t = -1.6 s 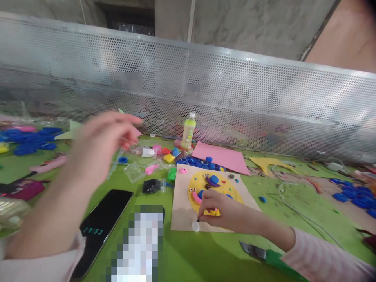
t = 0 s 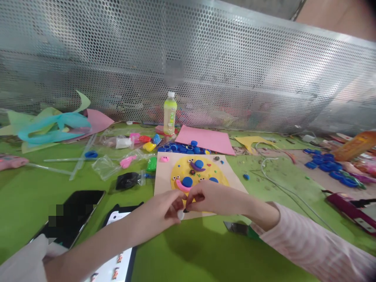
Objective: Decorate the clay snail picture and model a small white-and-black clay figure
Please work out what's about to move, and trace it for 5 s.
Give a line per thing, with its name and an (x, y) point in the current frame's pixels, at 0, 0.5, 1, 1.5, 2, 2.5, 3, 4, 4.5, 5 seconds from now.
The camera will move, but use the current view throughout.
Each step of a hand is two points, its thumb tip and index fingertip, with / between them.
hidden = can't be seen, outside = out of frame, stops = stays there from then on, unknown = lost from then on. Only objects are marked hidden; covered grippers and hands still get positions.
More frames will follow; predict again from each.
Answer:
white clay disc: (181, 215) (181, 216) (181, 216) (181, 215) (181, 215) (182, 214) (182, 209) (180, 201) stops
small black clay piece: (186, 211) (181, 210) (181, 210) (181, 210) (181, 209) (181, 209) hidden hidden (179, 197) (179, 196)
left hand: (176, 220)/(184, 210) (181, 220)/(186, 204) (182, 220)/(187, 203) (183, 220)/(189, 198) (182, 220)/(189, 193) (183, 218)/(189, 201) (181, 217)/(187, 194) (183, 205)/(184, 189) (182, 203)/(183, 189) (184, 204)/(185, 196)
right hand: (191, 208)/(190, 214) (182, 212)/(186, 210) (181, 211)/(184, 207) (181, 210)/(185, 208) (180, 209)/(185, 207) (184, 206)/(184, 207) (179, 202)/(182, 198) (184, 198)/(185, 202) stops

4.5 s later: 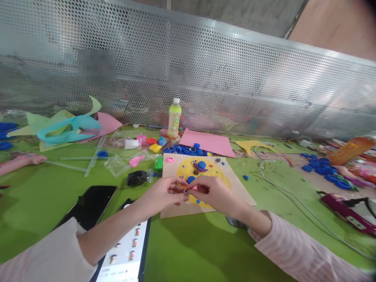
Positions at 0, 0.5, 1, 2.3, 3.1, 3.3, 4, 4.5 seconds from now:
white clay disc: (186, 194) (187, 193) (186, 193) (186, 189) (189, 187) (191, 190) stops
small black clay piece: (186, 192) (186, 191) (186, 190) (187, 185) (191, 182) (192, 186) stops
left hand: (189, 197)/(189, 185) (191, 197)/(191, 191) (190, 197)/(190, 190) (190, 190)/(187, 185) (192, 187)/(189, 183) (192, 190)/(192, 186) (191, 189)/(193, 186) (189, 184)/(192, 186)
right hand: (190, 190)/(189, 193) (190, 191)/(190, 194) (188, 190)/(188, 191) (193, 187)/(187, 185) (195, 180)/(191, 182) (192, 183)/(189, 185) stops

